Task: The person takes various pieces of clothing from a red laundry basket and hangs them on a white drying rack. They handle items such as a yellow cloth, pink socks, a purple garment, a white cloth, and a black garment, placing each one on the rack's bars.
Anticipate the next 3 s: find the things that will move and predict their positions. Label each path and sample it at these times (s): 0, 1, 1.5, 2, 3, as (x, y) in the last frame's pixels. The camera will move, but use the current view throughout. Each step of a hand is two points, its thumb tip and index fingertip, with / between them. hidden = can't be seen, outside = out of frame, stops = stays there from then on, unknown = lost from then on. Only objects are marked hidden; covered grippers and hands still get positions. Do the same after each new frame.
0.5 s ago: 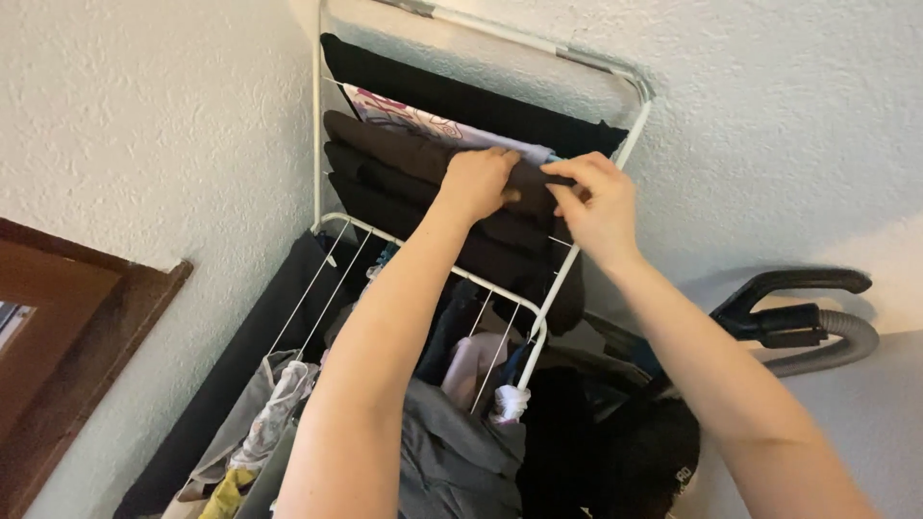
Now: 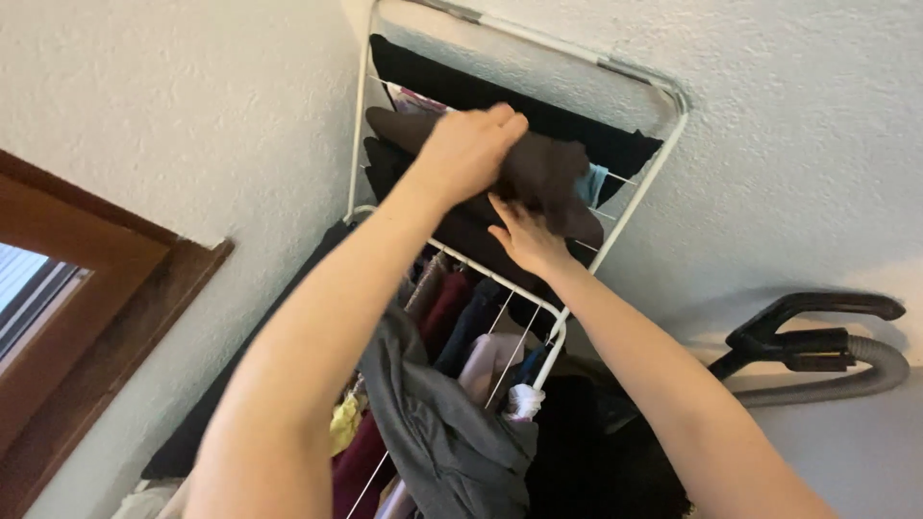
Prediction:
dark brown leggings: (526, 170) outside outside outside outside
left hand: (495, 148)/(511, 134) outside outside outside outside
right hand: (492, 229)/(492, 195) (497, 221)/(495, 201) outside outside outside

